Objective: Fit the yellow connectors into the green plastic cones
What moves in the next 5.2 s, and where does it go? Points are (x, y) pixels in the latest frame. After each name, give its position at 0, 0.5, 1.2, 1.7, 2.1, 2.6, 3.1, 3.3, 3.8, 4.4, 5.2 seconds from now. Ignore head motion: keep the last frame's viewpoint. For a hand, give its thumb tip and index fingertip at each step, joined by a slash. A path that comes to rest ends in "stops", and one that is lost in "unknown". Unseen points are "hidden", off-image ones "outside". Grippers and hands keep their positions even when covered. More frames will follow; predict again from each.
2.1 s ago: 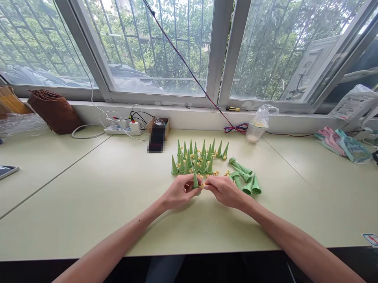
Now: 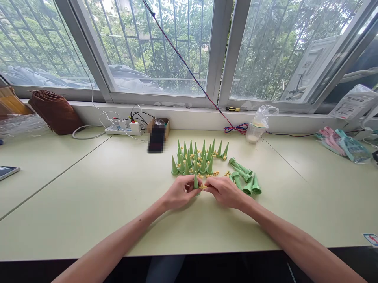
green plastic cone: (196, 182) (196, 183) (196, 184) (196, 185) (184, 175) (180, 176) (178, 176) (179, 176) (178, 176) (170, 175) (174, 170)
yellow connector: (203, 187) (202, 187) (202, 188) (202, 188) (193, 177) (191, 179) (191, 179) (192, 180) (192, 181) (179, 175) (181, 172)
left hand: (202, 188)/(201, 188) (201, 190)/(202, 189) (199, 191)/(201, 190) (200, 190)/(201, 191) (191, 179)/(190, 181) (190, 179)/(190, 181) (189, 179)/(189, 182) (189, 180)/(189, 183) (189, 181)/(188, 183) (178, 175)/(176, 178) (177, 172)/(173, 172)
right hand: (205, 187)/(210, 192) (205, 187)/(211, 194) (205, 188)/(212, 195) (205, 187)/(211, 194) (204, 187)/(212, 196) (197, 202)/(205, 210) (193, 205)/(202, 211) (192, 204)/(200, 210) stops

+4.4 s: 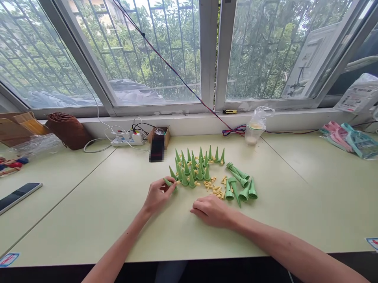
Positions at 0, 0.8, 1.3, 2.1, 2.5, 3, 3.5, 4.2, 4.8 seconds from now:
green plastic cone: (233, 169) (233, 169) (233, 169) (233, 169) (233, 167) (232, 158) (202, 185) (198, 189) (198, 189)
left hand: (177, 184)/(176, 186) (177, 181)/(173, 180) (168, 180)/(168, 181) (205, 202)/(193, 207) (206, 203)/(199, 207) (205, 199)/(202, 205) (198, 190)/(200, 184) (200, 186)/(200, 181) (198, 184)/(199, 180)
right hand: (192, 211)/(200, 215) (192, 210)/(200, 214) (198, 198)/(206, 202) (232, 162)/(235, 163) (229, 166)/(233, 166) (232, 153)/(234, 152) (206, 180)/(205, 177) (214, 178)/(214, 181) (208, 186)/(211, 191)

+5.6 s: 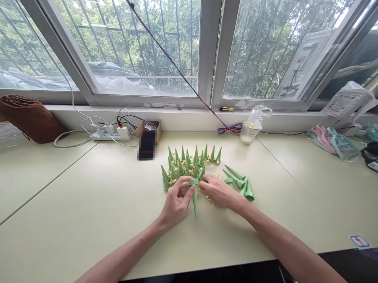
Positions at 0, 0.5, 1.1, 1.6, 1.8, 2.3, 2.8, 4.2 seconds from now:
yellow connector: hidden hidden (206, 178) (202, 183) (201, 183) stops
right hand: (204, 189)/(205, 193) (206, 188)/(206, 193) (211, 181)/(204, 180) (209, 183)/(201, 184) (207, 184)/(201, 185) (206, 186)/(202, 187) (207, 186)/(203, 187) (204, 188)/(202, 188)

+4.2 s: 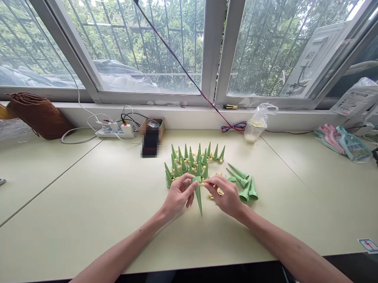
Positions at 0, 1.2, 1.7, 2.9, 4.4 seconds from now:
left hand: (199, 182)/(196, 182) (198, 187)/(198, 182) (199, 188)/(197, 184) (199, 189)/(198, 185) (198, 192)/(200, 188)
right hand: (207, 186)/(205, 186) (207, 184)/(205, 185) (207, 185)/(206, 188) (207, 185)/(208, 192) (208, 187)/(208, 193)

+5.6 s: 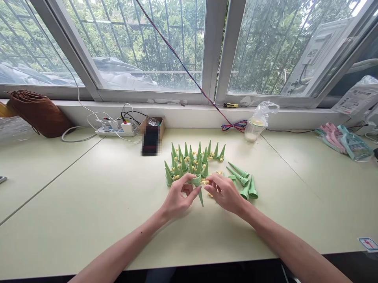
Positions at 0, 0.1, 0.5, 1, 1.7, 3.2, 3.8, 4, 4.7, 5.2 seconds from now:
left hand: (201, 188)/(198, 182) (201, 188)/(197, 182) (203, 190)/(199, 185) (203, 193)/(201, 186) (200, 184)/(196, 178) (201, 190)/(199, 183) (201, 189)/(199, 182) (201, 187)/(197, 181) (203, 190)/(201, 184) (203, 195)/(204, 190)
right hand: (206, 185)/(206, 186) (206, 185)/(206, 186) (208, 183)/(210, 191) (208, 182)/(216, 195) (206, 183)/(203, 177) (207, 185)/(213, 195) (206, 184)/(211, 194) (205, 185)/(205, 187) (208, 184)/(211, 193) (209, 183)/(216, 194)

